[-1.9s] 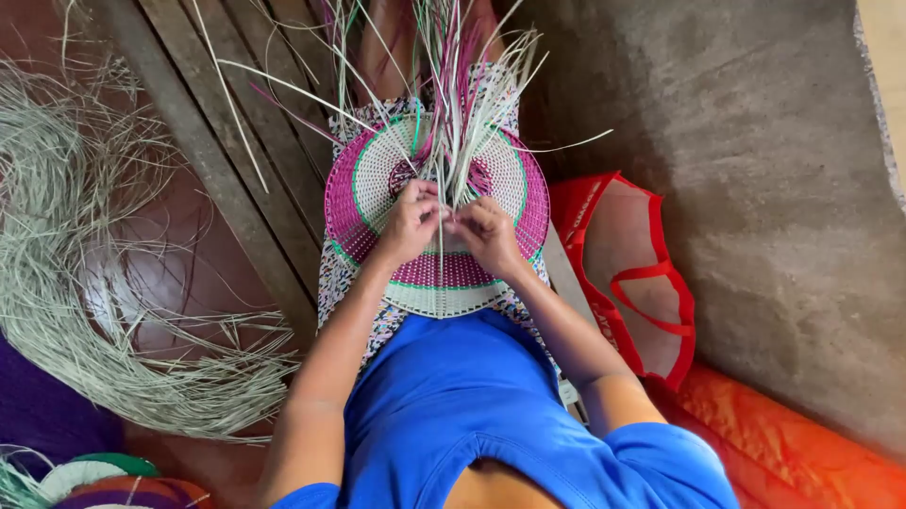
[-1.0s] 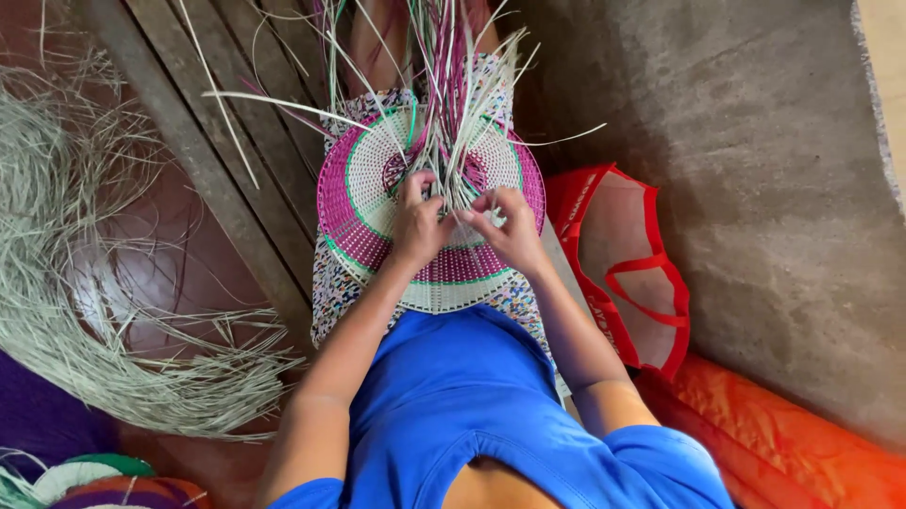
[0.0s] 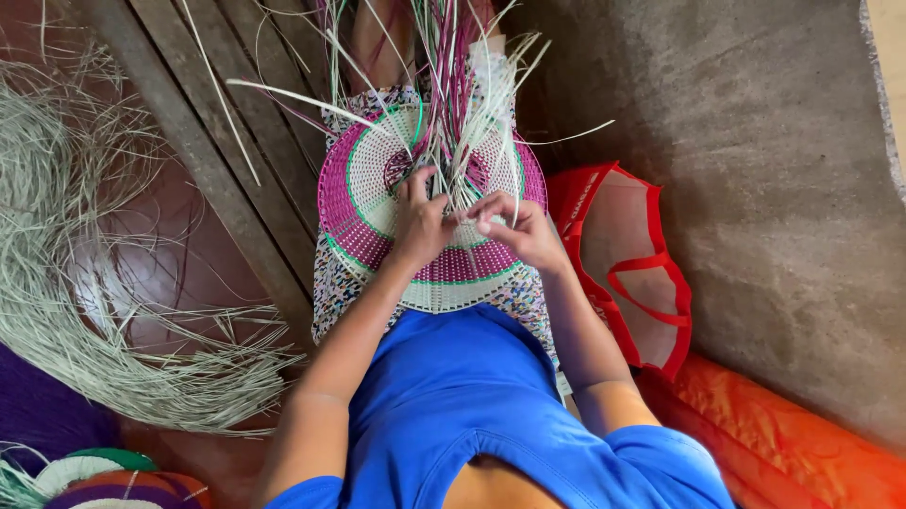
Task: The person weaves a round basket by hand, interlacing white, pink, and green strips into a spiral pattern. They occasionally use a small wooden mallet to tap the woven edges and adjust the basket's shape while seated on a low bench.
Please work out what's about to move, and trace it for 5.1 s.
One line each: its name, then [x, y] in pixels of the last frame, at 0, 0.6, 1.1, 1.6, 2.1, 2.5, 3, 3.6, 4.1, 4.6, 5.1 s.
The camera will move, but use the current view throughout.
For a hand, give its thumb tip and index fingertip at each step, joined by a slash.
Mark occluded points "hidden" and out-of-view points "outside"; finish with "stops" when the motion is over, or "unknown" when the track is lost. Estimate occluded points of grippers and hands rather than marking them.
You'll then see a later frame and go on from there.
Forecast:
left hand: [472, 213]/[444, 207] [453, 202]/[450, 204] [464, 209]/[445, 207] [458, 205]/[456, 202] [473, 208]/[452, 199] [473, 211]/[451, 203] [463, 204]/[459, 201] [472, 209]/[456, 202] [472, 211]/[465, 218] [466, 209]/[461, 210] [479, 218]/[465, 212]
right hand: [473, 231]/[476, 227] [454, 234]/[457, 225] [505, 229]/[488, 221] [459, 236]/[460, 224] [480, 219]/[483, 217] [482, 202]/[476, 192] [474, 219]/[468, 206] [493, 198]/[492, 190] [481, 205]/[480, 211] [474, 222]/[476, 214] [502, 215]/[501, 217]

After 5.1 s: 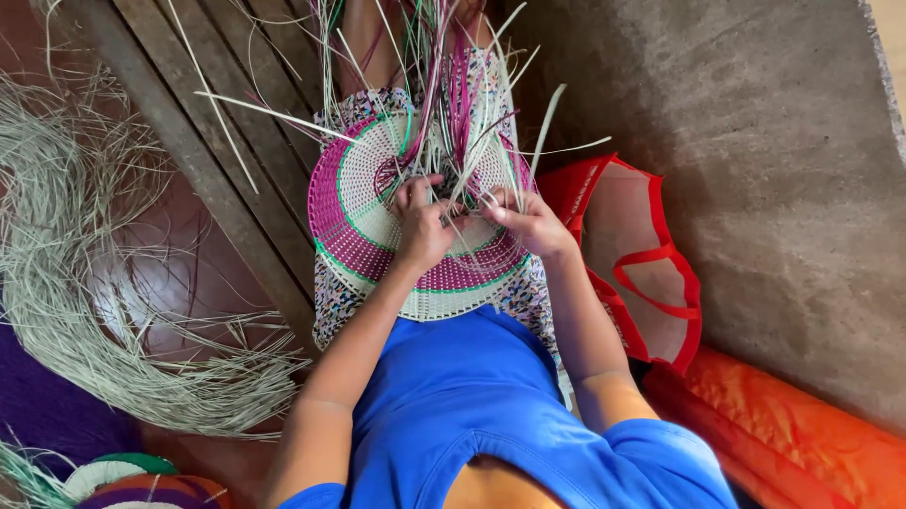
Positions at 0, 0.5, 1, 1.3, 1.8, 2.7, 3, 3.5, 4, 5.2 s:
round pink, white and green woven basket with loose strips: [423, 213] [421, 214] [420, 213] [421, 213] [421, 215] [418, 217] [419, 218] [416, 217] [414, 217] [394, 213]
left hand: [472, 217]/[457, 211] [464, 226]/[459, 211] [450, 198]/[446, 197] [442, 187]/[444, 182] [454, 219]/[447, 213] [459, 217]/[452, 213] [465, 218]/[450, 213] [464, 211]/[450, 204] [449, 194]/[443, 194] [447, 225]/[432, 219]
right hand: [491, 214]/[491, 216] [560, 237]/[548, 234] [613, 258]/[612, 255] [606, 195]/[598, 153] [501, 236]/[510, 206] [512, 213]/[518, 212] [462, 225]/[460, 221] [487, 218]/[494, 216] [466, 226]/[467, 219] [450, 258]/[457, 256]

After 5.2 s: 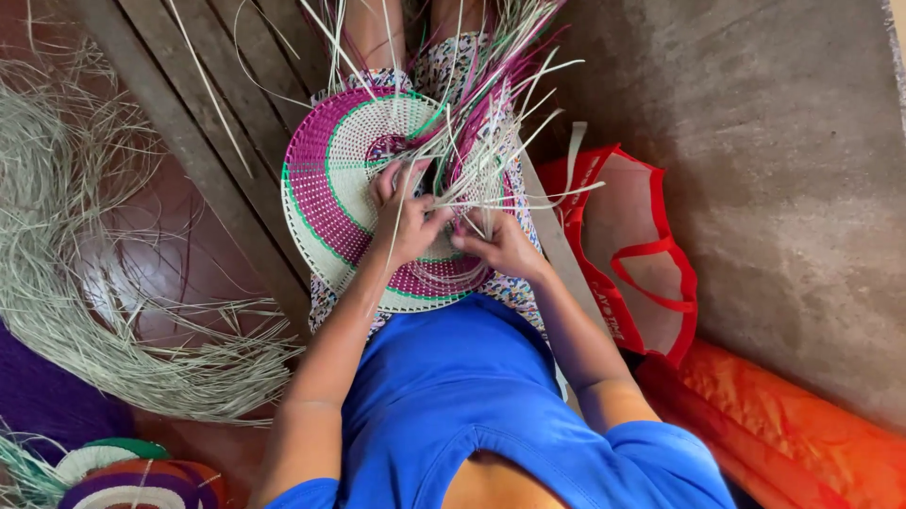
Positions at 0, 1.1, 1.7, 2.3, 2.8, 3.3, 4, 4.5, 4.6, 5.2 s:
left hand: [452, 212]/[437, 206] [464, 214]/[443, 203] [459, 215]/[444, 214] [460, 209]/[444, 205] [471, 206]/[449, 197] [462, 212]/[448, 212] [468, 197]/[445, 194] [459, 191]/[447, 188] [459, 191]/[445, 195] [471, 185]/[458, 181]
right hand: [456, 246]/[463, 244] [488, 229]/[499, 220] [457, 215]/[457, 206] [487, 210]/[496, 197] [475, 242]/[485, 236] [460, 214]/[470, 202] [471, 210]/[480, 214] [523, 236]/[515, 231] [516, 225]/[503, 203] [527, 224]/[516, 207]

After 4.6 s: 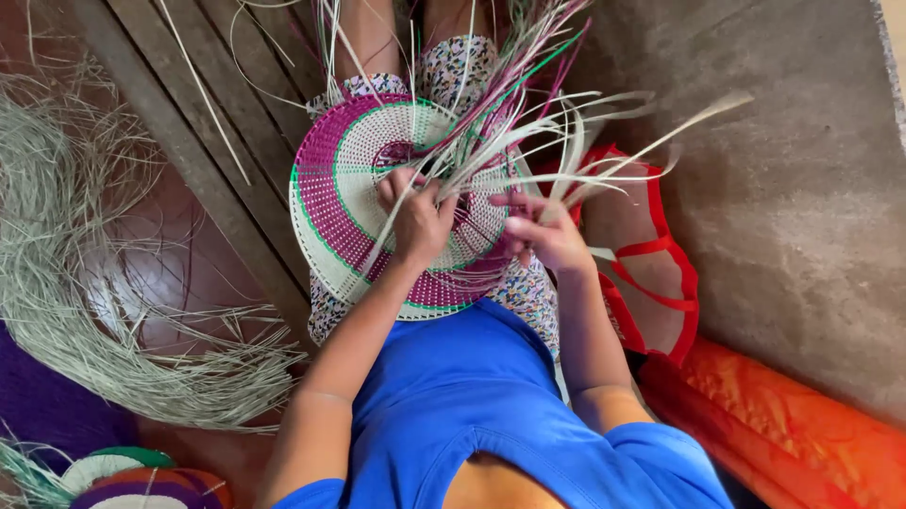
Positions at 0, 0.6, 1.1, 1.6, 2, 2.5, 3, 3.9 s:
left hand: [454, 192]/[439, 196] [464, 186]/[452, 182] [455, 166]/[453, 178] [467, 173]/[462, 175] [444, 157]/[445, 161] [446, 162]/[427, 145] [458, 178]/[456, 181] [454, 175]/[450, 181]
right hand: [509, 224]/[497, 203] [520, 223]/[509, 206] [623, 250]/[629, 206] [574, 251]/[562, 236] [651, 200]/[698, 203] [456, 186]/[454, 182] [469, 195]/[480, 191] [460, 196]/[472, 192]

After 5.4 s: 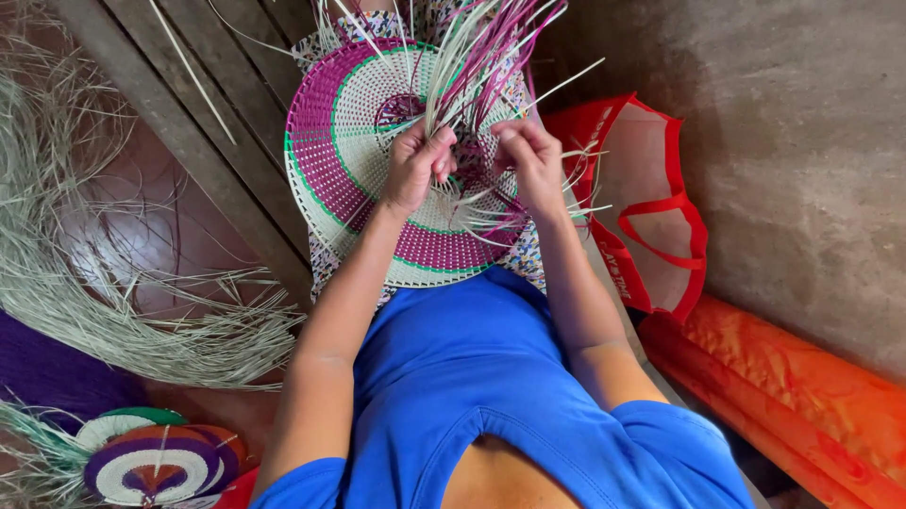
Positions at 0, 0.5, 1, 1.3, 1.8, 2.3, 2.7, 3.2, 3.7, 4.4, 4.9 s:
left hand: [450, 131]/[452, 142] [460, 129]/[457, 135] [454, 131]/[455, 128] [454, 135]/[432, 109] [485, 162]/[479, 148] [480, 159]/[467, 143] [480, 163]/[474, 146] [466, 163]/[457, 155] [475, 162]/[456, 141] [468, 155]/[462, 150] [460, 147]/[451, 143]
right hand: [502, 132]/[493, 126] [486, 146]/[490, 138] [483, 154]/[495, 150] [482, 150]/[494, 148] [497, 155]/[499, 156] [489, 158]/[486, 150] [488, 156]/[488, 149] [495, 153]/[493, 144] [497, 151]/[494, 142] [475, 179]/[483, 162] [532, 141]/[534, 144]

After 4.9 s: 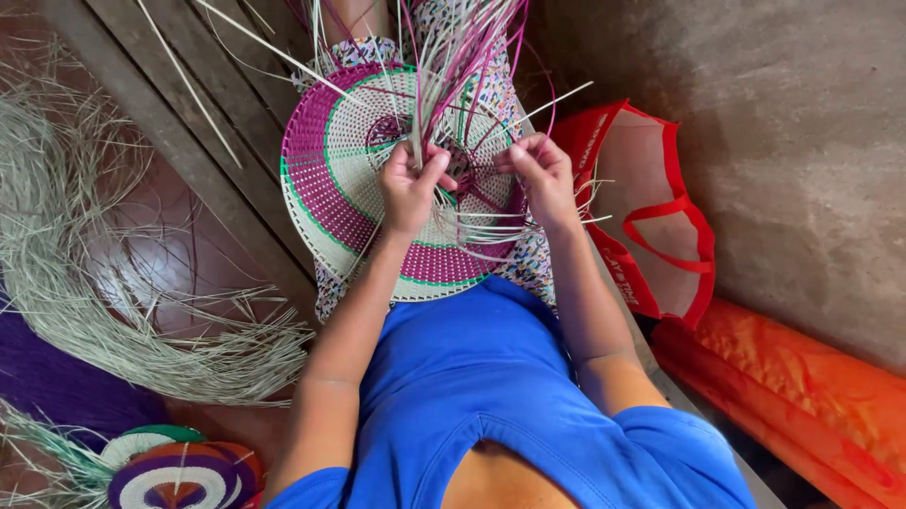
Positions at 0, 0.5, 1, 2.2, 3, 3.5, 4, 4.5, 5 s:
left hand: [444, 157]/[436, 154] [459, 164]/[458, 164] [436, 155]/[441, 166] [483, 159]/[463, 129] [464, 151]/[452, 137] [436, 145]/[449, 158] [437, 146]/[448, 159] [476, 171]/[471, 162] [445, 153]/[453, 166]
right hand: [513, 148]/[516, 151] [495, 160]/[507, 157] [457, 169]/[467, 163] [487, 176]/[499, 149] [478, 151]/[486, 153] [458, 166]/[468, 157] [499, 119]/[508, 122] [458, 170]/[468, 167] [457, 156]/[468, 150]

